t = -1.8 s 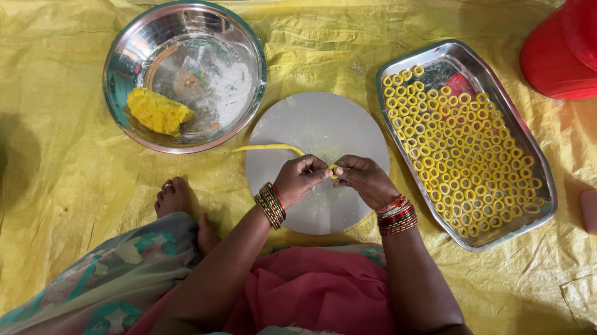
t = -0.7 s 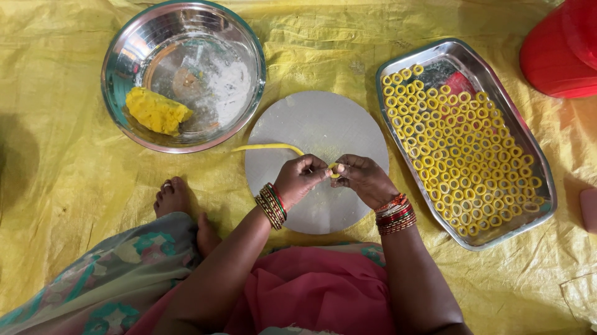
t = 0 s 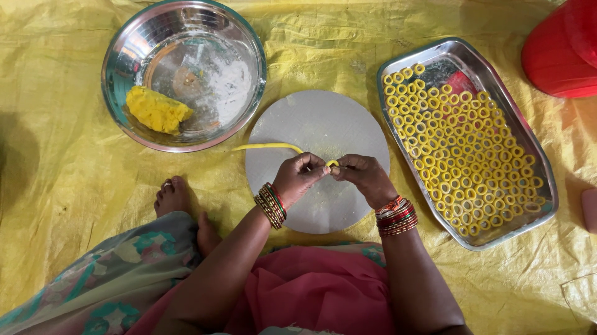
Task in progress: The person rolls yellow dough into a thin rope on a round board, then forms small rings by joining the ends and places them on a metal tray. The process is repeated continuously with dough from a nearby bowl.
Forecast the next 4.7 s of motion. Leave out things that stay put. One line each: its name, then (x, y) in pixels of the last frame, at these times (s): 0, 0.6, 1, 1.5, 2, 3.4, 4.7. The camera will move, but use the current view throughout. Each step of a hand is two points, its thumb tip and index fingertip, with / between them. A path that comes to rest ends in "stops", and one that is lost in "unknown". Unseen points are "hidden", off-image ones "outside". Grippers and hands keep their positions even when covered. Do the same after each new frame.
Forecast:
left hand: (325, 170)/(323, 170) (328, 171)/(325, 170) (324, 166)/(325, 169) (326, 165)/(329, 174) (324, 162)/(326, 176) (322, 188)/(315, 197) (314, 179)/(306, 194)
right hand: (334, 170)/(331, 168) (337, 166)/(333, 170) (338, 168)/(334, 165) (340, 169)/(335, 164) (339, 168)/(335, 165) (427, 124)/(419, 119) (455, 95)/(444, 91)

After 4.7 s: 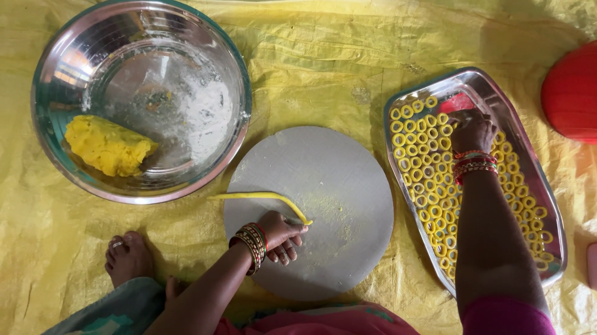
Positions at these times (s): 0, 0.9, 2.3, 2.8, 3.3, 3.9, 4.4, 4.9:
yellow dough rope: (264, 195) (264, 195) (255, 211) (265, 215) (260, 215) (263, 213) (267, 219) (293, 225)
left hand: (305, 228)/(296, 244) (293, 201)/(295, 226) (294, 220)/(304, 207) (315, 231)/(313, 215) (309, 224)/(311, 217) (303, 226)/(307, 221) (301, 234)/(309, 216) (290, 233)/(288, 202)
right hand: (461, 122)/(449, 116) (307, 259)/(307, 243) (319, 223)/(319, 215) (325, 224)/(326, 216) (322, 228)/(323, 221) (324, 228)/(326, 223) (347, 216)/(340, 208) (302, 199)/(317, 168)

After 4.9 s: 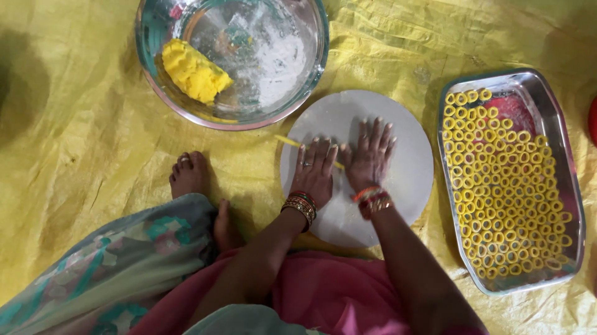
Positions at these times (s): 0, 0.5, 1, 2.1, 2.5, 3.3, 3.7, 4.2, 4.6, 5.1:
right hand: (345, 147)/(366, 120) (349, 147)/(371, 121) (352, 150)/(373, 124) (355, 153)/(374, 121) (350, 156)/(369, 124) (353, 156)/(372, 125) (355, 156)/(375, 124) (352, 168)/(369, 135) (356, 164)/(375, 133) (383, 134)/(409, 108)

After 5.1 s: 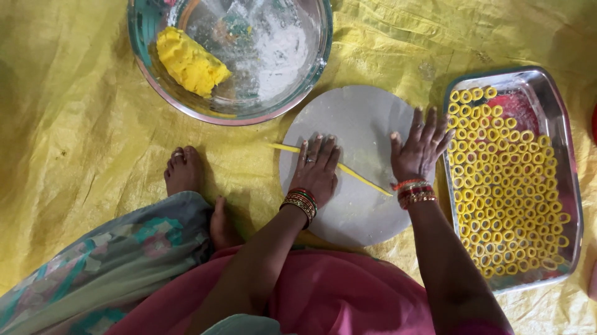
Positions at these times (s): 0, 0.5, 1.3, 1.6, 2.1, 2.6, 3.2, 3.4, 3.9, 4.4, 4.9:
yellow dough rope: (341, 167) (341, 164) (340, 163) (342, 163) (309, 158) (310, 154) (309, 155) (309, 155) (305, 152) (317, 159) (317, 159)
small yellow dough ring: hidden hidden hidden hidden hidden hidden (365, 155) (357, 156) (364, 164) (377, 164) (374, 160)
left hand: (332, 175)/(336, 146) (333, 173)/(336, 144) (331, 172)/(334, 142) (331, 170)/(334, 141) (350, 172)/(351, 163) (351, 168)/(351, 159) (352, 164)/(353, 158) (351, 168)/(350, 160) (348, 161)/(349, 156) (377, 167)/(379, 157) (370, 156)/(369, 151)
right hand: (388, 133)/(417, 107) (359, 152)/(381, 120) (425, 135)/(430, 131) (371, 182)/(377, 176) (377, 177)/(372, 166) (383, 162)/(376, 159) (374, 161)/(366, 157) (365, 166)/(362, 154) (366, 170)/(369, 164) (386, 165)/(376, 164) (381, 168)/(383, 161)

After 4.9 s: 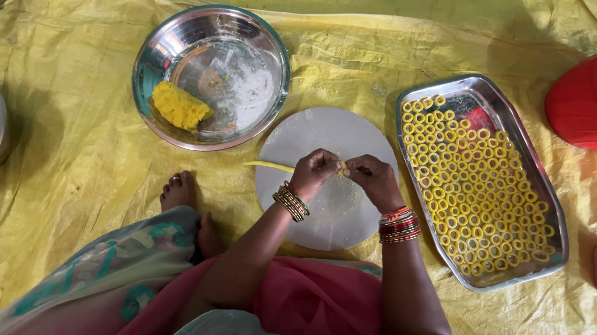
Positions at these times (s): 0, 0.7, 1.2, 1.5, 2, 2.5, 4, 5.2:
small yellow dough ring: (341, 167) (345, 168) (341, 165) (339, 163) (338, 160) (340, 161) (342, 164) (354, 163)
left hand: (338, 165)/(338, 162) (337, 164)/(339, 166) (336, 162)/(342, 163) (334, 160)/(339, 162) (330, 158)/(339, 157) (331, 160)/(335, 160) (340, 161)/(338, 158) (356, 150)/(354, 142)
right hand: (347, 172)/(350, 167) (349, 168)/(351, 161) (351, 168)/(349, 162) (349, 167)/(348, 162) (348, 168)/(348, 163) (349, 165)/(350, 149) (357, 161)/(348, 161) (365, 164)/(360, 164)

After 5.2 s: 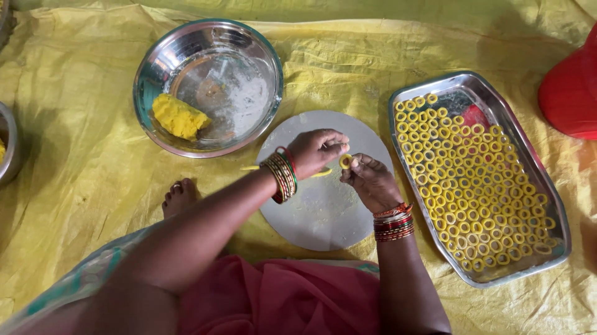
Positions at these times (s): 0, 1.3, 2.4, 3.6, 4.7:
small yellow dough ring: (346, 162) (370, 152) stops
left hand: (347, 149)/(345, 142) (228, 150)/(225, 139) (239, 154)/(237, 143) stops
right hand: (356, 163)/(352, 163) (374, 153)/(364, 152) (370, 149)/(365, 151) (375, 146)/(365, 150) (377, 144)/(363, 152)

